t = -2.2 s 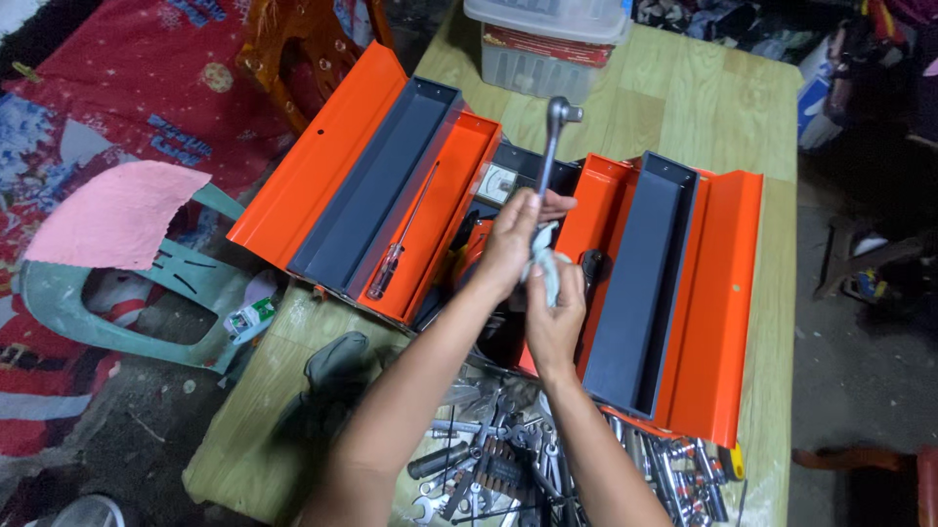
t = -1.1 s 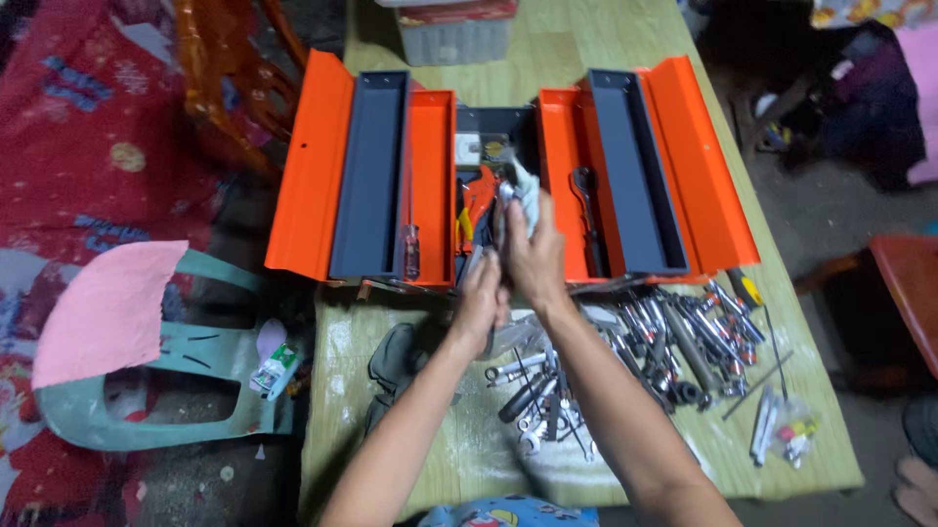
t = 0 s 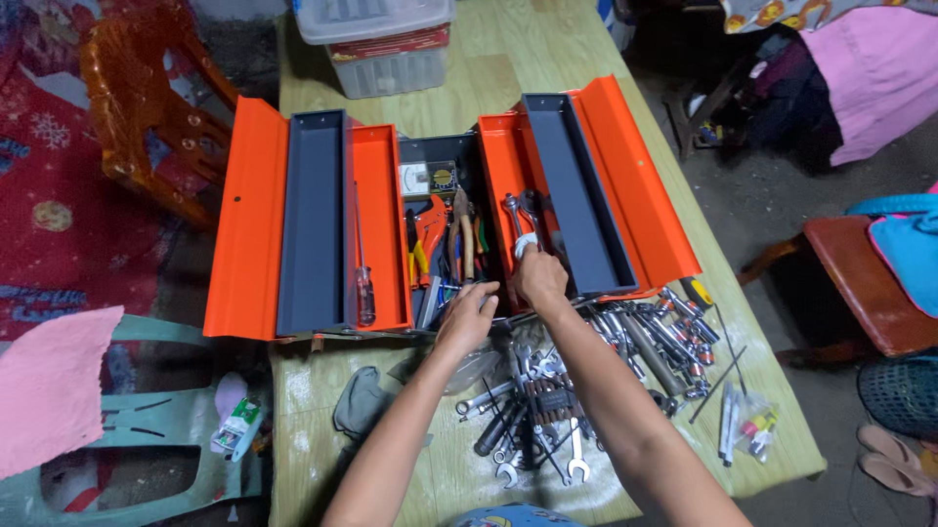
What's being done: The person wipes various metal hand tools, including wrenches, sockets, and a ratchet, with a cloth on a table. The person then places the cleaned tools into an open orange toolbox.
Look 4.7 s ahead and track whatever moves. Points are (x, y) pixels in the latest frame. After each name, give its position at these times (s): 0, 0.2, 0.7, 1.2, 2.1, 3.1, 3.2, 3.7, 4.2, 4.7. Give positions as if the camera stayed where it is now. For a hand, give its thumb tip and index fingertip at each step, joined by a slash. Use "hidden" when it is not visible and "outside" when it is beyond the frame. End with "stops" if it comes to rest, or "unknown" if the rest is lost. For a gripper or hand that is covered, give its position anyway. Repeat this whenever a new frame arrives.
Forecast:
light blue-gray cloth: (525, 244) (524, 248) (522, 268) (614, 296) (643, 375) (632, 370) (633, 370) (617, 365) (611, 370) (474, 308)
chrome ratchet: hidden hidden hidden hidden hidden hidden hidden hidden (511, 350) (445, 275)
left hand: (493, 298)/(494, 285) (487, 304)/(487, 290) (502, 318)/(505, 303) (532, 359)/(533, 350) (528, 358)/(522, 346) (525, 338)/(519, 329) (526, 337)/(521, 329) (512, 347)/(507, 335) (507, 342)/(502, 329) (455, 294)/(460, 301)
right hand: (523, 268)/(531, 257) (528, 262)/(530, 262) (525, 265)/(527, 268) (627, 289)/(620, 276) (639, 326)/(657, 309) (598, 307)/(597, 295) (593, 310)/(597, 302) (573, 324)/(571, 300) (558, 334)/(557, 309) (483, 238)/(475, 231)

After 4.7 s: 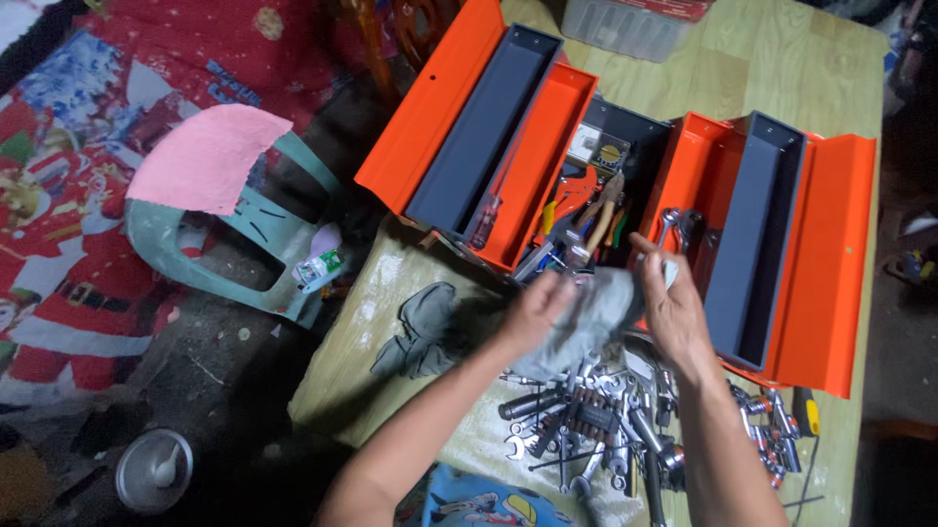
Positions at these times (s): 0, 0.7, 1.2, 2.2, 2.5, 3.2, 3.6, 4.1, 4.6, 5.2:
light blue-gray cloth: (589, 315) (578, 319) (639, 374) (698, 363) (707, 344) (713, 302) (684, 288) (651, 266) (566, 299) (509, 347)
chrome ratchet: (572, 266) (532, 247) (630, 286) (630, 314) (625, 303) (640, 274) (613, 286) (644, 252) (564, 233) (449, 208)
left hand: (571, 290)/(569, 297) (545, 260)/(555, 265) (639, 297)/(645, 309) (645, 307)/(651, 317) (640, 303)/(644, 312) (637, 309)/(652, 284) (624, 313)/(618, 307) (624, 301)/(619, 301) (568, 227)/(592, 233) (435, 178)/(469, 183)
right hand: (646, 258)/(636, 246) (538, 330)/(619, 266) (619, 366)/(674, 336) (704, 364)/(693, 348) (715, 345)/(700, 324) (710, 300)/(733, 266) (668, 252)/(686, 222) (693, 231)/(668, 220) (572, 270)/(564, 252) (504, 359)/(510, 326)

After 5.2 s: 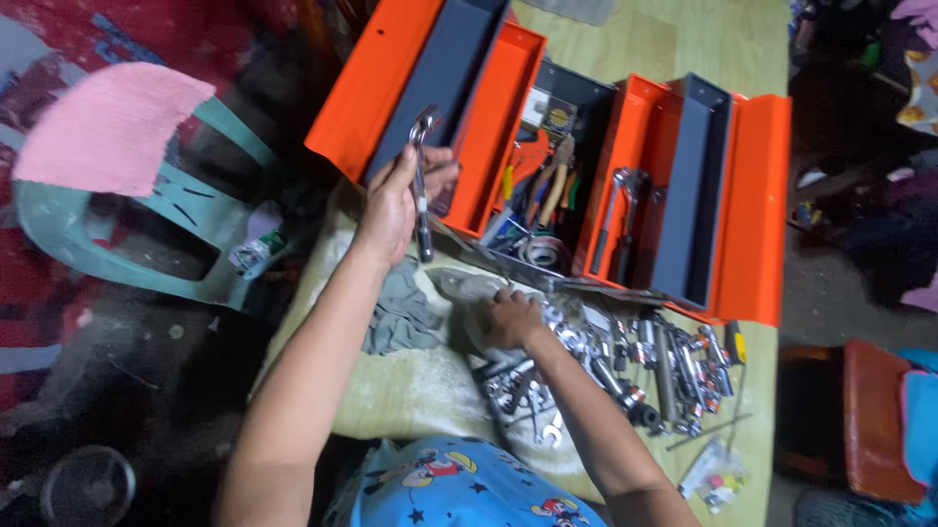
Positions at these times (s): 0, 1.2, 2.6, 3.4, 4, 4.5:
light blue-gray cloth: (484, 322) (496, 350) (538, 356) (647, 320) (614, 348) (628, 314)
chrome ratchet: (422, 183) (335, 213) (565, 293) (617, 310) (621, 279) (653, 246)
gray-green rag: (402, 310) (369, 325) (382, 324) stops
left hand: (407, 150)/(440, 155) (319, 197)/(347, 189) (556, 254)/(581, 266) (591, 315)/(594, 324) (619, 262)/(627, 245) (617, 249)/(619, 236)
right hand: (477, 335)/(480, 301) (360, 336)/(370, 298) (544, 361)/(556, 328) (666, 306)/(638, 296) (605, 328)/(606, 304) (625, 289)/(620, 281)

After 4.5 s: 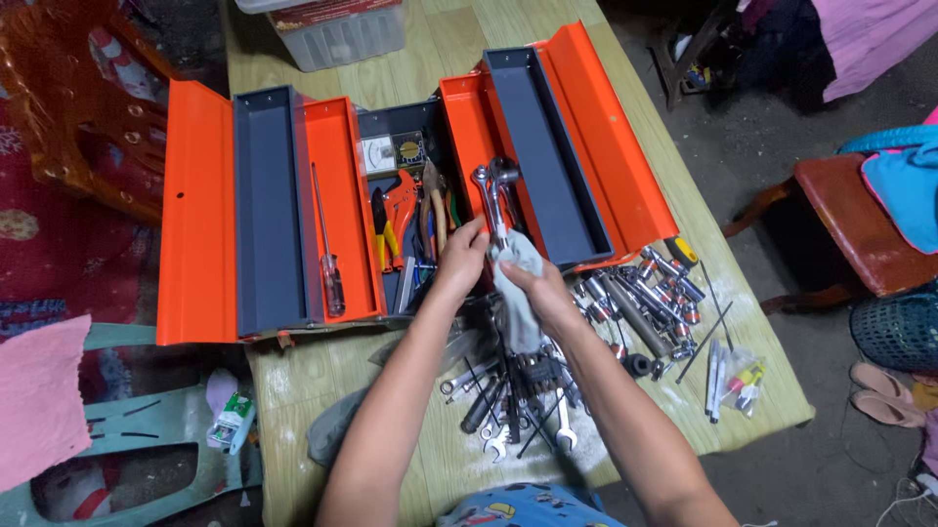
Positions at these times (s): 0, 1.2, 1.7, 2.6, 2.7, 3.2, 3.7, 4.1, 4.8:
light blue-gray cloth: (517, 290) (527, 250) (594, 346) (695, 362) (674, 362) (603, 341) (620, 370) (616, 373) (606, 368)
bit set in black holder: (537, 363) (537, 363) (537, 363) (537, 363) (537, 363) (539, 350) (536, 351) (521, 344) (468, 343)
left hand: (486, 232)/(485, 218) (512, 269)/(514, 243) (579, 333)/(575, 322) (565, 336)/(571, 316) (551, 339)/(558, 322) (527, 378)/(536, 335) (525, 381)/(529, 333) (521, 372)/(507, 326) (455, 357)/(452, 332)
right hand: (504, 268)/(500, 262) (514, 259)/(516, 249) (611, 323)/(597, 324) (705, 342)/(705, 335) (687, 338)/(695, 332) (615, 319)/(620, 311) (641, 347)/(638, 325) (623, 340)/(608, 323) (607, 333)/(586, 329)

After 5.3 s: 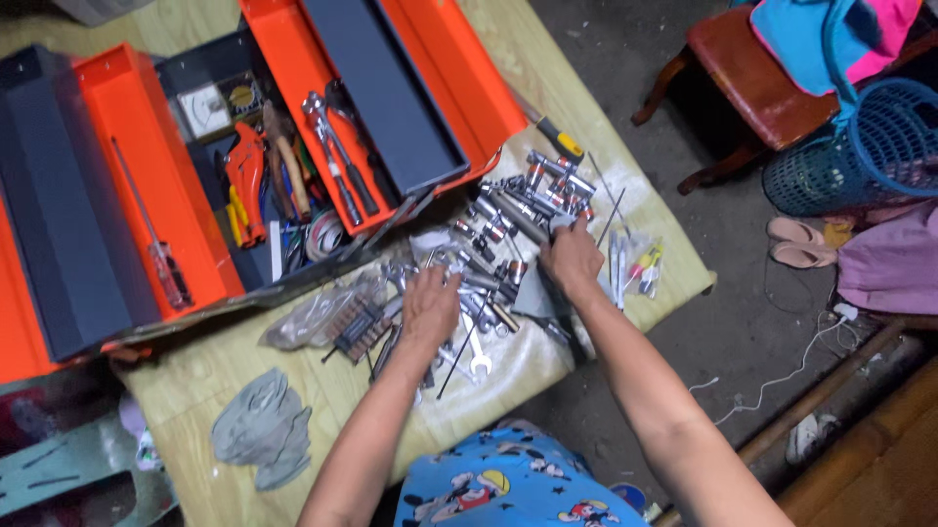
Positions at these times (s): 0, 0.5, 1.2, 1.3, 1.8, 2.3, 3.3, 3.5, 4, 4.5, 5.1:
light blue-gray cloth: (539, 290) (539, 278) (503, 328) (490, 363) (403, 338) (338, 225) (326, 165) (298, 185) (285, 219) (365, 168) (344, 148)
gray metal pipe: (525, 221) (523, 220) (436, 279) (416, 278) (331, 276) (316, 146) (299, 77) (249, 88) (276, 166) (323, 236) (322, 86)
left hand: (453, 292)/(457, 274) (486, 276)/(485, 262) (443, 274)/(438, 269) (420, 270)/(416, 271) (328, 278)/(322, 258) (317, 149)/(318, 138) (284, 112)/(293, 109) (262, 107)/(275, 104) (292, 230)/(283, 199) (296, 279)/(326, 255) (327, 105)/(327, 92)
right hand: (545, 244)/(555, 234) (534, 246)/(547, 245) (476, 296)/(474, 287) (444, 331)/(445, 317) (370, 290)/(378, 287) (314, 185)/(331, 159) (308, 106)/(314, 101) (274, 135)/(284, 111) (256, 188)/(274, 147) (351, 103)/(337, 90) (321, 102)/(329, 95)

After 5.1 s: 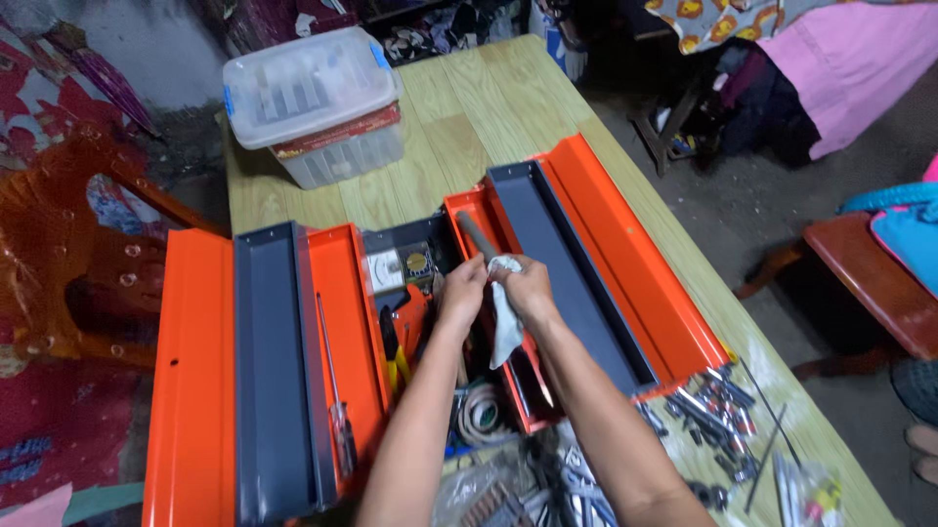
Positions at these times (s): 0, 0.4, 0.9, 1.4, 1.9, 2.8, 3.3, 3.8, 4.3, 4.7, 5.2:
light blue-gray cloth: (504, 310) (497, 318) (482, 323) (549, 451) (616, 511) (739, 424) outside outside (748, 452) (685, 440) (579, 500)
gray metal pipe: (484, 249) (468, 241) stops
long dark socket bar: outside outside outside outside outside outside (697, 502) (726, 492) (688, 505) outside outside
left hand: (485, 265)/(483, 252) (469, 283)/(472, 267) (468, 302)/(470, 281) (485, 434)/(496, 440) (593, 441)/(577, 445) (611, 470)/(603, 453) outside/(623, 485) (700, 470)/(702, 464) (686, 504)/(672, 480) outside outside
right hand: (492, 270)/(495, 261) (475, 270)/(484, 264) (481, 284)/(490, 255) (628, 413)/(630, 417) outside/(625, 515) (738, 404)/(727, 377) (695, 516)/(680, 464) outside/(732, 489) (767, 443)/(757, 407) (644, 383)/(638, 404) (607, 416)/(585, 430)

